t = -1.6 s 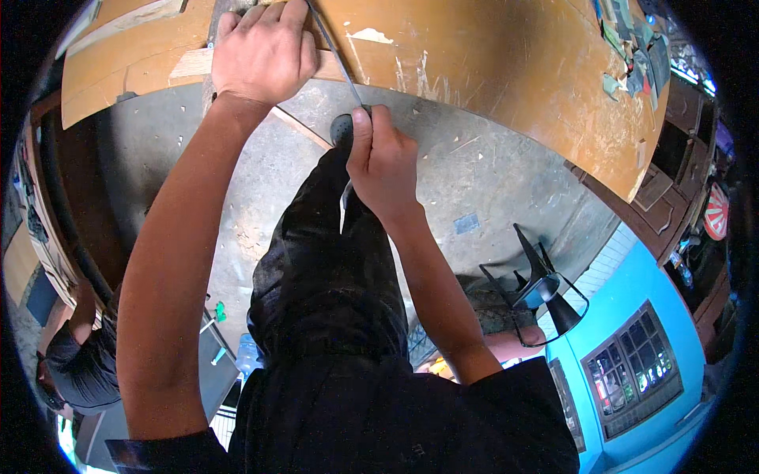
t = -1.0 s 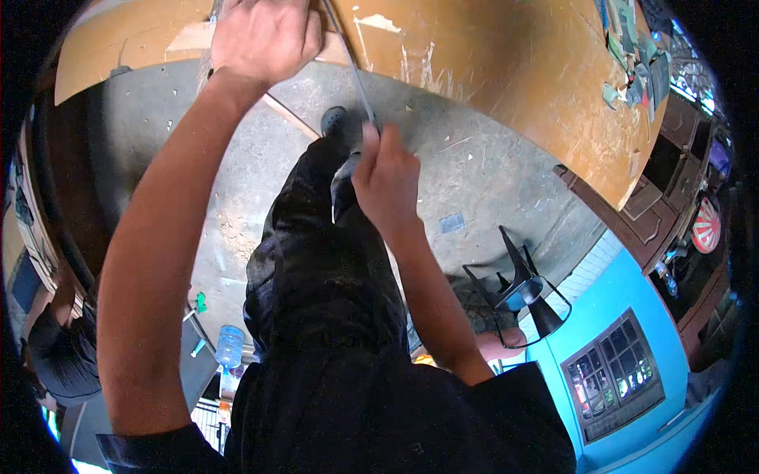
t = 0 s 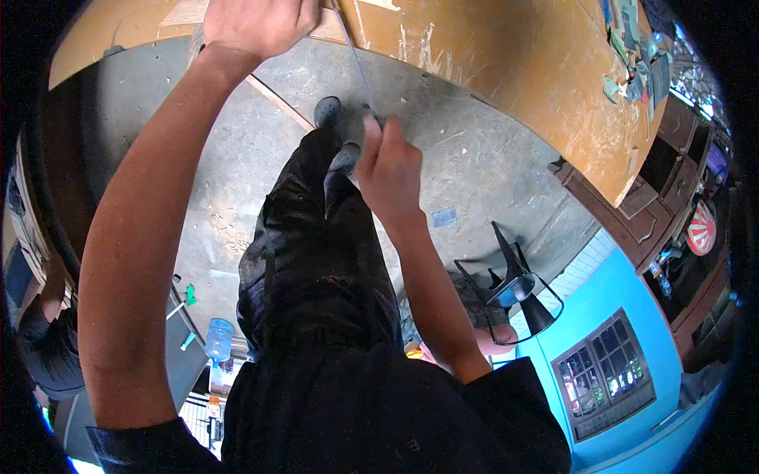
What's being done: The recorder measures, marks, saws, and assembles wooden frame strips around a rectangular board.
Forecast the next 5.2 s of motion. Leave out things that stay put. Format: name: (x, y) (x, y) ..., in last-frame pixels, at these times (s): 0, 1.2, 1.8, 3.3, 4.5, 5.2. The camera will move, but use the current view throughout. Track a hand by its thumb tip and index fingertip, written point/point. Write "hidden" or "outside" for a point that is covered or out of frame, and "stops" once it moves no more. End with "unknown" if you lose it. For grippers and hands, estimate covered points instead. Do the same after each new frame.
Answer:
thin metal hacksaw blade: (358, 69) (380, 69) (368, 41) (375, 56) (368, 47) (378, 52)
right hand: (359, 116)/(374, 129) (385, 110)/(390, 128) (365, 65)/(375, 89) (374, 90)/(385, 109) (366, 76)/(377, 94) (378, 89)/(385, 99)

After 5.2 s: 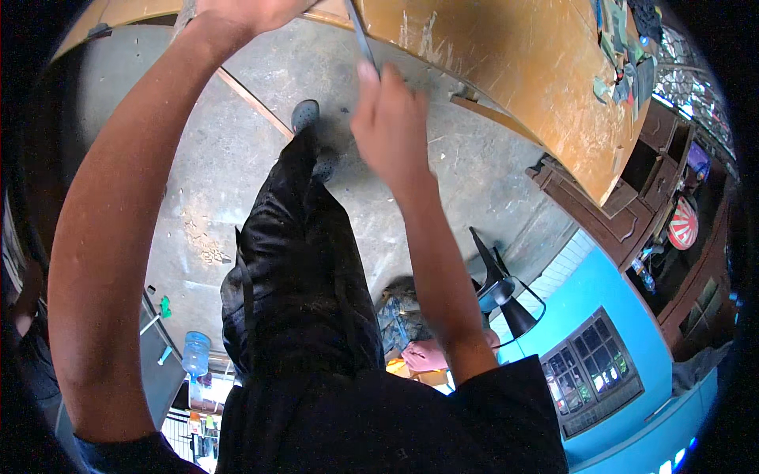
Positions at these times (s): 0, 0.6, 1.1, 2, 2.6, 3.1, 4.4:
thin metal hacksaw blade: (363, 41) (357, 37) (358, 52) (354, 48) (365, 72) (378, 59) (353, 64)
right hand: (361, 79)/(367, 92) (353, 68)/(359, 86) (358, 95)/(367, 103) (348, 87)/(358, 103) (370, 127)/(371, 138) (377, 111)/(386, 125) (358, 125)/(359, 139)

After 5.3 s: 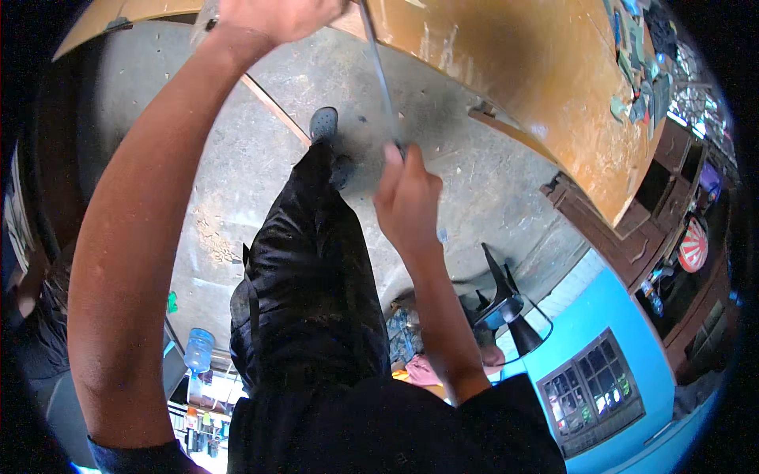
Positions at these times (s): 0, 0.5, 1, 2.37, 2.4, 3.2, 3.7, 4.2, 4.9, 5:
thin metal hacksaw blade: (383, 81) (384, 51) (386, 67) (384, 56) (380, 71) (390, 91) (394, 46) (388, 80) (384, 80) (391, 89)
right hand: (380, 144)/(390, 152) (377, 76)/(382, 97) (387, 111)/(392, 121) (380, 102)/(385, 107) (374, 109)/(380, 113) (391, 149)/(392, 163) (384, 67)/(390, 89) (383, 128)/(385, 135) (382, 136)/(386, 137) (378, 135)/(386, 140)

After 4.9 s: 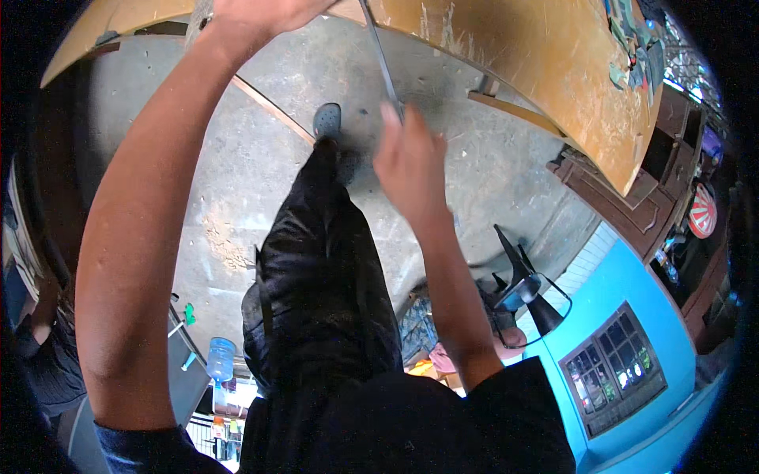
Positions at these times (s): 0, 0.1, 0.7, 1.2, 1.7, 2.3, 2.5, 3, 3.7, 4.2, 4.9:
thin metal hacksaw blade: (383, 65) (392, 73) (382, 73) (386, 83) (377, 54) (387, 75) (376, 34) (386, 76) (384, 72) (381, 36) (373, 37)
right hand: (387, 120)/(391, 122) (384, 120)/(391, 125) (383, 120)/(387, 120) (398, 158)/(411, 170) (372, 98)/(379, 108) (378, 130)/(387, 140) (370, 71)/(380, 76) (382, 147)/(382, 138) (387, 127)/(394, 141) (373, 75)/(387, 81) (373, 83)/(376, 93)

